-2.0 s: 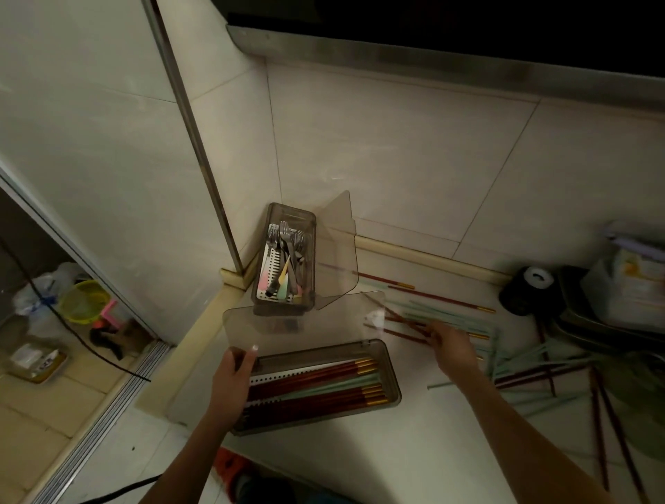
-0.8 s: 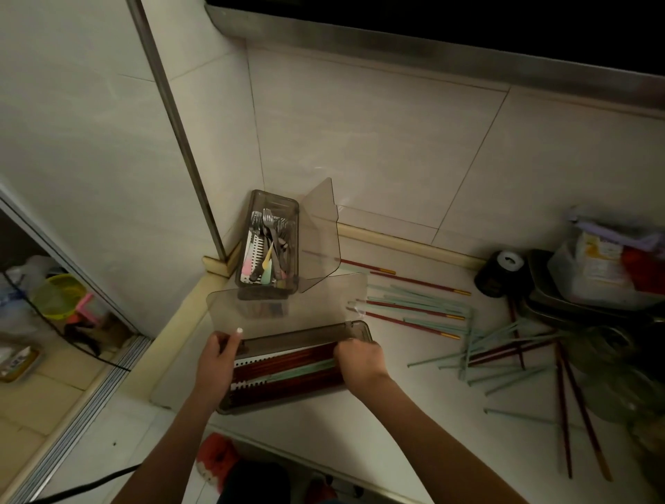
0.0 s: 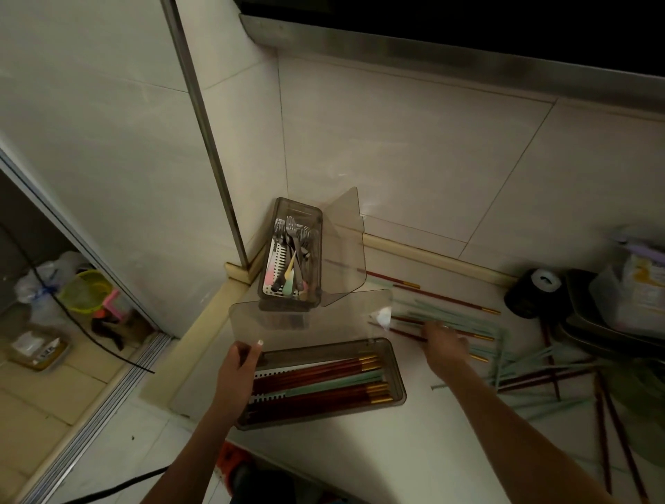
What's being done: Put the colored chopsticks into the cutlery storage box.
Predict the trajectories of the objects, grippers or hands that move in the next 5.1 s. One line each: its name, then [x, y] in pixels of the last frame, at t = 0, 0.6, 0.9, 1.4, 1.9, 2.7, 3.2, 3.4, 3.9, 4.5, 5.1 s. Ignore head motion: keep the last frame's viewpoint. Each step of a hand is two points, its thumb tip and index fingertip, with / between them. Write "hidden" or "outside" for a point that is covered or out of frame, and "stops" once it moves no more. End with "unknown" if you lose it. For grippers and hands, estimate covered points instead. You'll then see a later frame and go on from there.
red gold-tipped chopstick: [431, 343] [441, 344] [437, 315] [317, 363] [313, 385] hidden hidden hidden hidden hidden hidden
mint green chopstick: hidden hidden hidden [465, 351] [465, 351] [457, 340] [460, 340] [457, 342] [429, 351] [325, 376] hidden
right hand: [427, 337]/[426, 325] [440, 342]/[433, 338] [440, 328]/[435, 311] [337, 372]/[320, 351] [348, 383]/[342, 377] [457, 347]/[451, 329] [456, 347]/[453, 324] [456, 366]/[450, 338] [418, 381]/[404, 345] [335, 395]/[320, 372] [446, 371]/[438, 345]

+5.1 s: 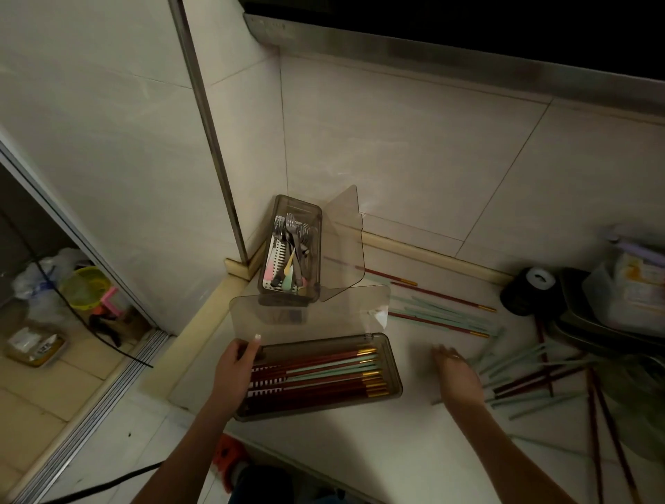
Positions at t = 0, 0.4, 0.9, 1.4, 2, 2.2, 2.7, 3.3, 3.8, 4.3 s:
mint green chopstick: [457, 364] [451, 367] [446, 375] [441, 481] [447, 470] [447, 470] [365, 381] hidden hidden hidden
right hand: [441, 366]/[433, 341] [444, 376]/[436, 358] [425, 387]/[413, 355] [429, 383]/[424, 358] [412, 468]/[420, 459] [425, 466]/[422, 429] [354, 383]/[332, 358] [439, 324]/[431, 309] [427, 331]/[432, 316] [441, 319]/[435, 312]

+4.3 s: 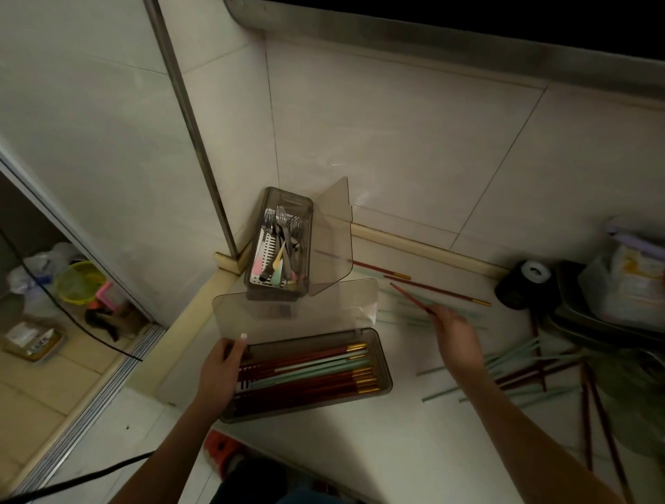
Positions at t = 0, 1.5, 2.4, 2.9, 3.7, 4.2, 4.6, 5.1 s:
mint green chopstick: [455, 365] [460, 366] [360, 362] hidden hidden hidden hidden hidden
mint green chopstick: hidden [408, 329] [408, 329] [408, 329] [410, 332] [418, 314] [316, 363] [310, 382]
right hand: [432, 314]/[427, 306] [455, 376]/[444, 353] [344, 373]/[334, 353] [385, 346]/[372, 332] [406, 333]/[415, 316] [418, 316]/[414, 314] [315, 362]/[302, 345] [436, 341]/[430, 324]

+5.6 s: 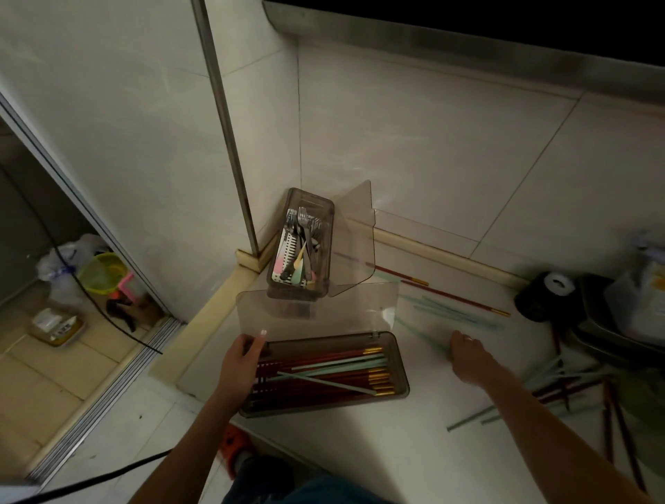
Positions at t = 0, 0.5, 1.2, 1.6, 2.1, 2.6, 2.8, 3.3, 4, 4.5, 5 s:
mint green chopstick: [462, 351] [456, 345] [332, 375] hidden hidden hidden hidden hidden hidden hidden hidden
mint green chopstick: [424, 337] [424, 337] [424, 337] [424, 337] [417, 325] [417, 333] [409, 349] [319, 380] hidden hidden hidden
bunch of mint green chopsticks: [459, 315] [459, 315] [459, 315] [459, 315] [459, 315] [459, 315] [459, 315] [459, 315] [455, 322] [439, 341] [445, 354]
left hand: [263, 330]/[266, 344] [264, 329]/[267, 345] [263, 330]/[266, 344] [263, 330]/[266, 345] [263, 328]/[267, 343] [265, 329]/[267, 346] [264, 329]/[266, 347] [264, 327]/[265, 343] [263, 330]/[267, 345] [261, 346]/[240, 343] [389, 373]/[402, 343]
right hand: [459, 353]/[458, 338] [452, 349]/[448, 346] [349, 367]/[351, 359] [426, 325]/[432, 316] [428, 342]/[431, 326] [424, 353]/[421, 347] [428, 374]/[421, 365] [404, 343]/[399, 335] [438, 322]/[444, 307] [435, 346]/[432, 325] [447, 353]/[428, 335]

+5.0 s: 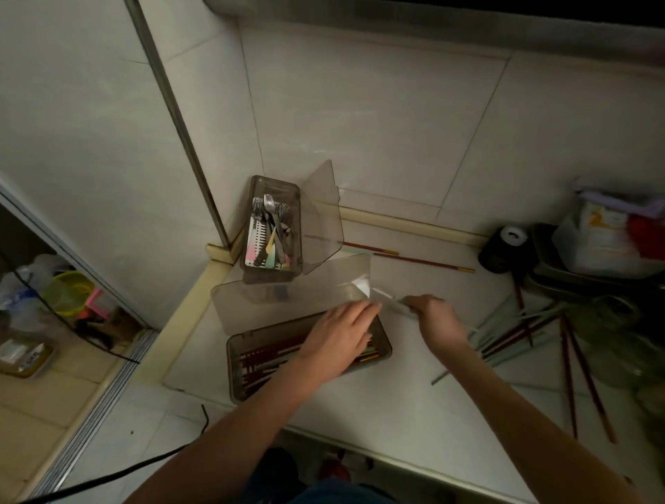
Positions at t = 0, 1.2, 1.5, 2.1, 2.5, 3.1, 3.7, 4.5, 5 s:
bunch of mint green chopsticks: [418, 311] [303, 349] hidden hidden hidden hidden hidden hidden hidden
mint green chopstick: hidden [429, 323] [429, 323] [432, 326] [377, 318] [332, 335] hidden hidden hidden
mint green chopstick: [462, 363] [462, 363] [462, 363] [462, 363] [462, 363] [458, 354] [417, 296] [306, 338] hidden
left hand: [369, 335]/[377, 306] [281, 309]/[290, 315] [343, 315]/[349, 313] [417, 320]/[424, 301] [367, 326]/[368, 320] [362, 331]/[361, 320] [382, 329]/[386, 322] [293, 334]/[285, 330] [252, 310]/[233, 297]
right hand: [420, 310]/[401, 297] [327, 331]/[306, 316] [442, 319]/[445, 304] [452, 333]/[448, 334] [462, 348]/[491, 348] [460, 339]/[463, 348] [410, 298]/[419, 295] [392, 267]/[401, 262] [380, 265]/[380, 238]

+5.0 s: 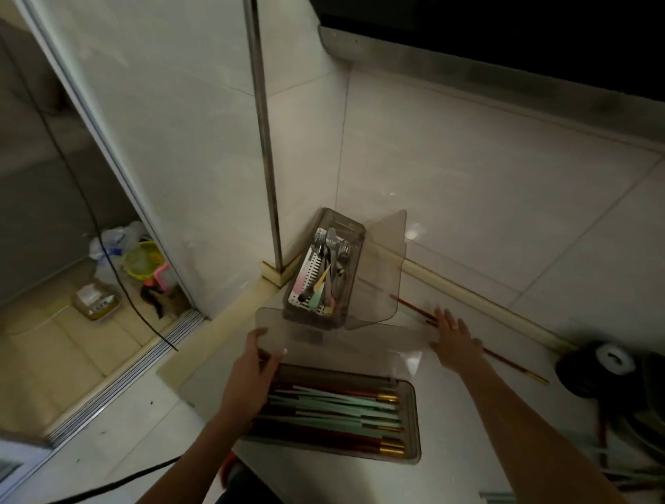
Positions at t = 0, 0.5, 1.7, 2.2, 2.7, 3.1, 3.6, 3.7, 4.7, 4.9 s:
smoky plastic chopstick box with lid: [332, 413] [347, 417] [346, 420] [346, 421] [349, 421] [349, 423] [349, 425] [348, 425] [346, 419] [348, 417]
red gold-tipped chopstick: [412, 308] [437, 348] [497, 435] [347, 416] [347, 416] [347, 416] [347, 416] [347, 416] hidden hidden
red gold-tipped chopstick: [488, 352] [494, 395] [504, 400] stops
bunch of red and green chopsticks: [600, 489] [600, 489] [600, 489] [600, 489] [597, 485] [566, 470] [534, 447] [529, 444] [549, 456] [549, 456]
left hand: [282, 350]/[269, 328] [298, 347]/[290, 343] [302, 353]/[284, 312] [302, 352]/[288, 311] [306, 357]/[288, 312] [307, 358]/[288, 312] [307, 358]/[288, 313] [306, 358]/[287, 312] [296, 356]/[284, 311] [291, 355]/[282, 312]
right hand: [432, 339]/[440, 308] [447, 351]/[444, 333] outside/[526, 496] [461, 441]/[460, 416] [561, 471]/outside [550, 469]/[555, 465] [492, 416]/[480, 419] [480, 404]/[469, 407] [491, 370]/[482, 384] [440, 369]/[441, 361]

